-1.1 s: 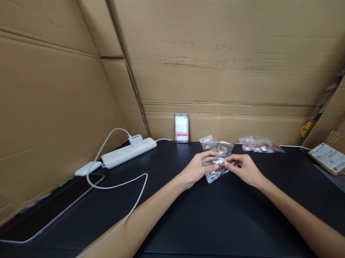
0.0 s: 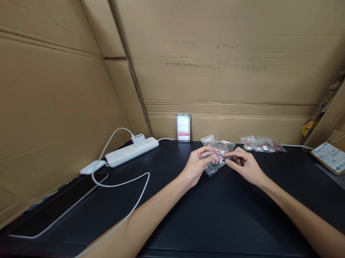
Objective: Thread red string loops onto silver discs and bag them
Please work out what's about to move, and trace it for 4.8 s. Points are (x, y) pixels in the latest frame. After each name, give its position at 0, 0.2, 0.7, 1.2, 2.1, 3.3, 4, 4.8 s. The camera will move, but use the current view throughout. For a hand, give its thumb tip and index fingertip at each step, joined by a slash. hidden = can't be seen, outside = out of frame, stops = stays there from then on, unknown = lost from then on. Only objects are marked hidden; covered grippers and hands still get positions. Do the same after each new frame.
clear plastic zip bag: (215, 163) (217, 163) (220, 170) (223, 172) (222, 170) (222, 169) (222, 175) (218, 171)
pair of silver discs with red loops: (216, 161) (218, 160) (221, 169) (223, 174) (224, 172) (223, 169) (224, 177) (220, 174)
left hand: (219, 157)/(217, 151) (219, 155)/(219, 151) (224, 162)/(222, 159) (223, 162)/(224, 166) (218, 155)/(219, 154) (222, 159)/(223, 153) (219, 162)/(218, 169) (218, 161)/(218, 166)
right hand: (226, 161)/(222, 157) (225, 163)/(220, 155) (224, 161)/(220, 161) (226, 160)/(227, 161) (230, 156)/(227, 155) (225, 162)/(224, 161) (226, 163)/(225, 165) (234, 156)/(228, 156)

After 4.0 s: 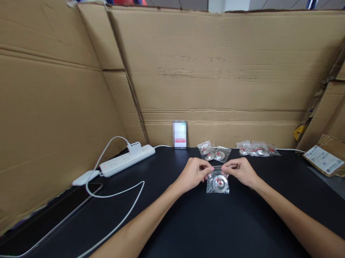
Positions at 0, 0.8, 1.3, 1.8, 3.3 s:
clear plastic zip bag: (218, 181) (214, 177) (215, 178) (214, 175) (235, 147)
pair of silver discs with red loops: (219, 183) (216, 180) (217, 182) (216, 175) (235, 151)
left hand: (215, 168)/(214, 175) (214, 167)/(214, 172) (213, 166)/(214, 171) (214, 162)/(213, 165) (216, 166)/(214, 169)
right hand: (221, 169)/(220, 171) (228, 162)/(223, 162) unknown

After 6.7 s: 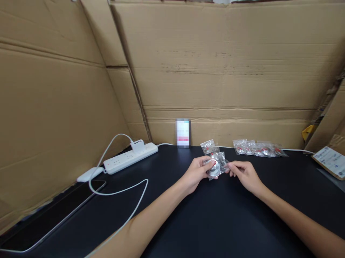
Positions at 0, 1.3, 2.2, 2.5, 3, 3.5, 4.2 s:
clear plastic zip bag: (218, 166) (225, 170) (204, 159) (200, 167) (194, 169) stops
silver disc: (214, 168) (228, 170) (232, 163) (230, 166) (229, 175) (231, 172) (231, 171)
silver disc: hidden hidden hidden hidden (223, 178) (217, 176) (221, 189)
red string loop: (214, 164) (228, 169) (236, 160) (233, 163) (233, 166) (233, 168) (232, 171)
red string loop: hidden hidden hidden hidden (223, 175) (216, 174) (216, 187)
left hand: (218, 160)/(218, 164) (224, 173)/(222, 166) (199, 151)/(201, 153) (192, 156)/(194, 157) (229, 184)/(233, 169) (214, 166)/(221, 170) (221, 190)/(221, 192)
right hand: (229, 164)/(226, 171) (227, 169)/(224, 169) (234, 159)/(233, 162) (232, 161)/(230, 162) (225, 168)/(225, 170) (230, 167)/(230, 168) (233, 172)/(230, 175)

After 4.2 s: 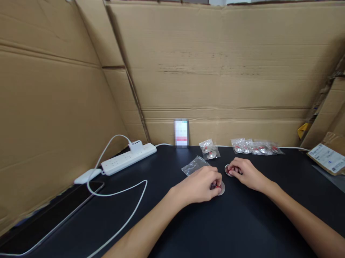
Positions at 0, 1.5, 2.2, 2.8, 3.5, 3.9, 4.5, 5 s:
silver disc: (230, 170) (228, 172) (222, 169) (223, 168) (223, 168) (223, 168) (229, 171) (232, 162)
silver disc: (219, 188) (220, 178) (218, 177) (220, 178) (220, 178) (220, 178) (214, 172) (213, 168)
red string loop: (230, 170) (229, 174) (224, 166) (227, 163) (229, 170) (233, 184) stops
red string loop: (215, 186) (219, 180) (219, 167) (217, 163) (223, 174) (230, 186) stops
left hand: (220, 188)/(220, 191) (218, 178)/(220, 185) (219, 167)/(221, 167) (222, 166)/(219, 165) (224, 172)/(225, 175) (221, 173)/(222, 170) (214, 170)/(216, 169) (215, 166)/(212, 172)
right hand: (231, 171)/(229, 174) (233, 172)/(229, 176) (225, 165)/(226, 165) (224, 165)/(226, 165) (228, 171)/(227, 174) (229, 174)/(228, 176) (230, 170)/(228, 168) (229, 160)/(231, 164)

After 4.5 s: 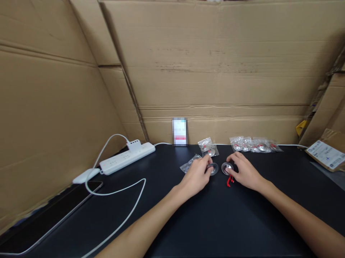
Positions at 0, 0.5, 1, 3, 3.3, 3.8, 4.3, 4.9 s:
silver disc: (227, 168) (230, 159) (223, 165) (216, 168) (215, 167) (215, 170) (217, 172) (212, 162)
silver disc: (212, 169) (211, 165) (220, 169) (216, 169) (215, 168) (215, 171) (218, 174) (218, 174)
red string loop: (231, 179) (231, 179) (231, 179) (231, 179) (231, 179) (231, 179) (232, 180) (227, 165)
left hand: (212, 167)/(214, 166) (213, 164)/(210, 169) (226, 166)/(229, 170) (218, 165)/(220, 168) (216, 165)/(220, 168) (213, 167)/(210, 172) (211, 163)/(211, 169) (214, 162)/(215, 165)
right hand: (228, 167)/(226, 165) (227, 157)/(230, 161) (222, 164)/(225, 163) unknown

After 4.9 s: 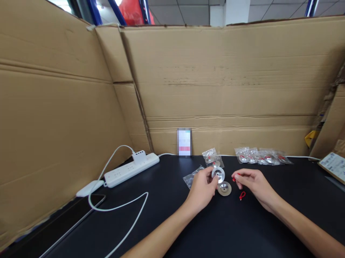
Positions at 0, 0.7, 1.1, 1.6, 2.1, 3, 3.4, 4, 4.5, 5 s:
silver disc: (218, 175) (221, 178) (221, 178) (223, 180) (226, 179) stops
left hand: (220, 175)/(221, 179) (223, 178)/(224, 180) (223, 179)/(226, 180) (227, 180)/(229, 184) (231, 181)/(234, 183) (230, 184)/(238, 184) (231, 184)/(237, 186) (236, 187)/(242, 184) (231, 180)/(230, 185) (230, 179)/(226, 183)
right hand: (234, 175)/(233, 177) (234, 175)/(232, 172) (234, 175)/(227, 175) (229, 181)/(231, 180) (229, 180)/(227, 183) (230, 181)/(227, 186) (230, 182)/(226, 187) (233, 181)/(227, 185) (231, 183)/(227, 185) (226, 189)/(226, 182)

